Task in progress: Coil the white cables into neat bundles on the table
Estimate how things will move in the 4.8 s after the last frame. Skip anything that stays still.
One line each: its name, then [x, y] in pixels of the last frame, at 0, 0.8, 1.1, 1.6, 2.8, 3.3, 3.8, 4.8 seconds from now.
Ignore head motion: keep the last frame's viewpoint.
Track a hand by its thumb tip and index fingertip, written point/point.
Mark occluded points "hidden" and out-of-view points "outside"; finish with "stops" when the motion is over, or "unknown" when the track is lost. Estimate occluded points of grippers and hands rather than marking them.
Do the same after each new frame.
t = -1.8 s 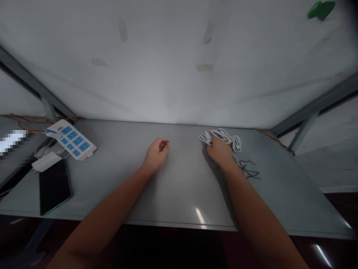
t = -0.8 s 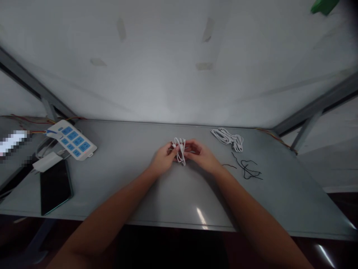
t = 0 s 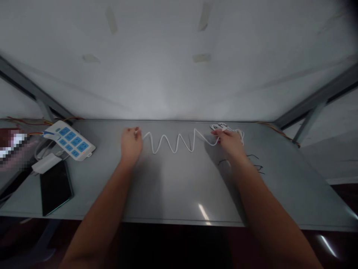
left hand: [139, 131]/[140, 130] [153, 132]/[151, 141] [170, 140]/[166, 143] [174, 147]/[169, 147] [169, 143]/[170, 140] [143, 134]/[144, 132] [168, 146]/[168, 147] [178, 142]/[177, 141]
right hand: [216, 130]/[212, 134] [220, 120]/[212, 126] [194, 138]/[192, 142] [186, 146]/[186, 144] [191, 140]/[192, 140] [224, 125]/[228, 127] [192, 144]/[193, 141] [185, 141]/[187, 143]

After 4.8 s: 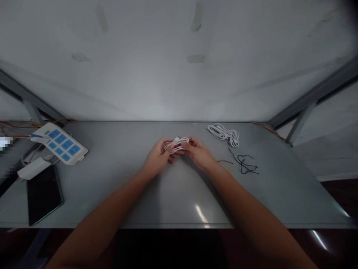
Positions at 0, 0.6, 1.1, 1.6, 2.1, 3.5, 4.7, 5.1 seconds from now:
white charging cable: [178, 144] [181, 151] [180, 151] [173, 143] [172, 140] [175, 143] [172, 145] [172, 147]
black twist tie: [225, 161] [225, 161] [225, 161] [219, 162] [189, 153] [173, 146] [168, 146] [166, 146]
left hand: [174, 144]/[173, 142] [177, 147]/[178, 146] [177, 152]/[177, 156] [170, 146]/[167, 154] [169, 141]/[168, 152] [171, 144]/[173, 150] [174, 148]/[172, 154] [174, 148]/[169, 155]
right hand: [181, 142]/[183, 144] [183, 141]/[181, 140] [181, 143]/[180, 143] [231, 163]/[228, 163] [190, 159]/[191, 158] [176, 149]/[176, 151] [175, 153]/[174, 155] [177, 153]/[171, 155]

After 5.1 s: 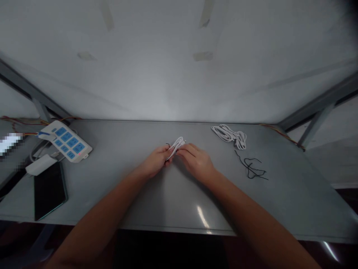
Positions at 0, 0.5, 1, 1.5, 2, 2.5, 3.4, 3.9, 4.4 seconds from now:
black twist tie: [170, 146] hidden hidden hidden hidden hidden hidden [182, 151] [181, 151]
left hand: [177, 149]/[172, 156] [176, 151]/[173, 160] [178, 150]/[179, 148] [176, 146]/[178, 146] [173, 147]/[175, 145] [173, 150]/[175, 149] [181, 154]/[181, 150] [178, 154]/[182, 148] [180, 153]/[175, 145]
right hand: [181, 154]/[175, 156] [180, 155]/[175, 157] [180, 152]/[177, 153] [180, 152]/[176, 154] [179, 152]/[174, 155] [181, 152]/[176, 155] [185, 150]/[184, 154] [184, 149]/[186, 151] [185, 149]/[185, 149]

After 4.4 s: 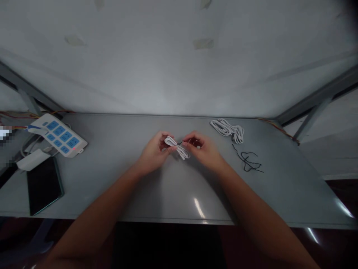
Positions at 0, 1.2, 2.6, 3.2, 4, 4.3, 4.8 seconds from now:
white charging cable: [177, 147] [177, 148] [180, 142] [186, 149] [177, 142] stops
left hand: [178, 147]/[173, 139] [181, 145]/[184, 144] [175, 147]/[180, 150] [179, 151]/[183, 147] [179, 146]/[177, 143] [172, 138]/[171, 136] [161, 138]/[161, 130]
right hand: [183, 143]/[182, 143] [181, 147]/[181, 149] [181, 142]/[184, 147] [186, 148]/[184, 151] [181, 144]/[182, 148] [191, 138]/[187, 133] [186, 140]/[184, 131]

